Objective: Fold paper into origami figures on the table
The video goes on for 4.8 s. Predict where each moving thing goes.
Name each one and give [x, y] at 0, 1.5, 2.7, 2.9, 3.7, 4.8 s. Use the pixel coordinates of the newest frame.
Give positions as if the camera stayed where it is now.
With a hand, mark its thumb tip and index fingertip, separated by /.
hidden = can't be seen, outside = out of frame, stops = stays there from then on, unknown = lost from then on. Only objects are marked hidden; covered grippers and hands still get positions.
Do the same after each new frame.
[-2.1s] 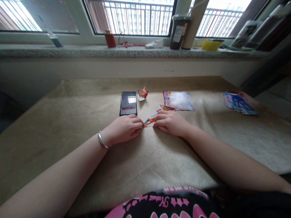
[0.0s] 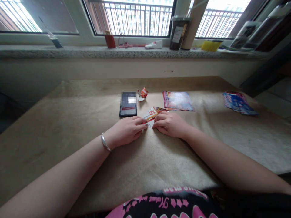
left hand: [142, 130]/[148, 128] [144, 130]/[149, 129] [148, 132]/[154, 129] [147, 133]/[154, 126] [143, 139]/[152, 122] [150, 140]/[154, 124]
right hand: [157, 127]/[154, 129] [169, 126]/[166, 128] [162, 119]/[162, 118] [157, 123]/[162, 117] [162, 116]/[161, 116] [164, 116]/[166, 120]

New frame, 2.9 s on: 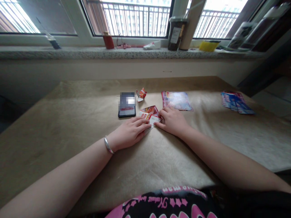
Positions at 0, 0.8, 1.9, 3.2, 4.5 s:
left hand: [146, 133]/[152, 127] [142, 140]/[150, 123] [149, 141]/[153, 125] [137, 124]/[143, 122] [138, 127]/[143, 123]
right hand: [155, 123]/[160, 117] [160, 117]/[159, 117] [162, 117]/[164, 121] [165, 127]/[160, 127] [164, 127]/[160, 127]

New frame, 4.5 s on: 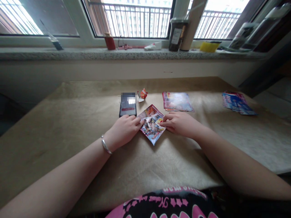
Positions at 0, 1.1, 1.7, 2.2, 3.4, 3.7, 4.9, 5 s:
colorful printed paper square: [152, 122] [153, 115] [154, 115] [153, 116] [151, 118] [147, 120] [145, 126] [145, 126]
left hand: [138, 127]/[144, 123] [141, 127]/[148, 119] [146, 130]/[149, 124] [143, 131]/[144, 124] [136, 134]/[136, 125] [130, 128]/[134, 120] [139, 143]/[143, 136] [139, 144]/[144, 136]
right hand: [165, 127]/[160, 127] [161, 119]/[167, 121] [161, 121]/[166, 117] [166, 122]/[167, 118] [168, 122]/[167, 121] [167, 124]/[167, 125] [160, 137]/[156, 137] [159, 136]/[155, 137]

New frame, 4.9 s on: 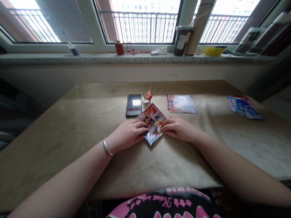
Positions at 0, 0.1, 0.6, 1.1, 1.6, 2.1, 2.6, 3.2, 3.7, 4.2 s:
colorful printed paper square: [152, 122] [151, 122] [149, 120] [150, 120] [150, 120] [150, 120] [150, 120] [150, 118] stops
left hand: [146, 136]/[150, 131] [147, 137]/[151, 131] [149, 140]/[152, 133] [148, 131]/[145, 134] [149, 126]/[145, 132] [146, 127]/[143, 129] [144, 126]/[142, 127] [146, 129]/[148, 128] [146, 131]/[147, 128] [143, 131]/[147, 125]
right hand: [165, 132]/[161, 133] [164, 132]/[160, 133] [161, 131]/[158, 133] [162, 132]/[159, 133] [161, 129]/[158, 131] [162, 128]/[156, 127] [159, 129]/[154, 129] [160, 127]/[154, 126] stops

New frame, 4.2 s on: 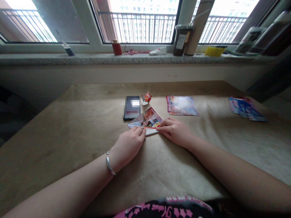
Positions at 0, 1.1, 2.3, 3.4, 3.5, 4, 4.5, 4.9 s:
left hand: [141, 138]/[145, 131] [146, 137]/[148, 130] [152, 147]/[152, 130] [151, 147]/[156, 133] [151, 146]/[156, 132] [151, 147]/[157, 132] [151, 147]/[155, 134] [151, 147]/[155, 134]
right hand: [160, 131]/[156, 131] [160, 131]/[157, 131] [162, 131]/[159, 133] [163, 133]/[159, 133] [162, 134]/[156, 133] [161, 133]/[157, 135] [161, 134]/[160, 135] [163, 133]/[162, 135]

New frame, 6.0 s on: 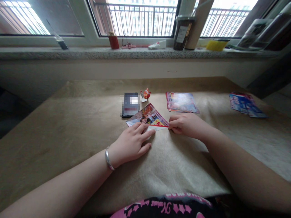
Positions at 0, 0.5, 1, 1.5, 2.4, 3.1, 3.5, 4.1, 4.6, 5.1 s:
left hand: [151, 144]/[155, 132] [151, 144]/[155, 132] [151, 144]/[155, 132] [152, 145]/[156, 131] [145, 139]/[151, 134] [145, 136]/[146, 136] [144, 135]/[144, 137] [140, 137]/[138, 142] [141, 136]/[141, 135] [142, 135]/[146, 135]
right hand: [174, 127]/[172, 131] [178, 126]/[176, 130] [170, 128]/[167, 131] [161, 131]/[159, 134] [159, 132]/[158, 133] [160, 131]/[158, 133] [160, 132]/[157, 133] [161, 132]/[158, 133] [165, 130]/[163, 133] [175, 128]/[172, 131]

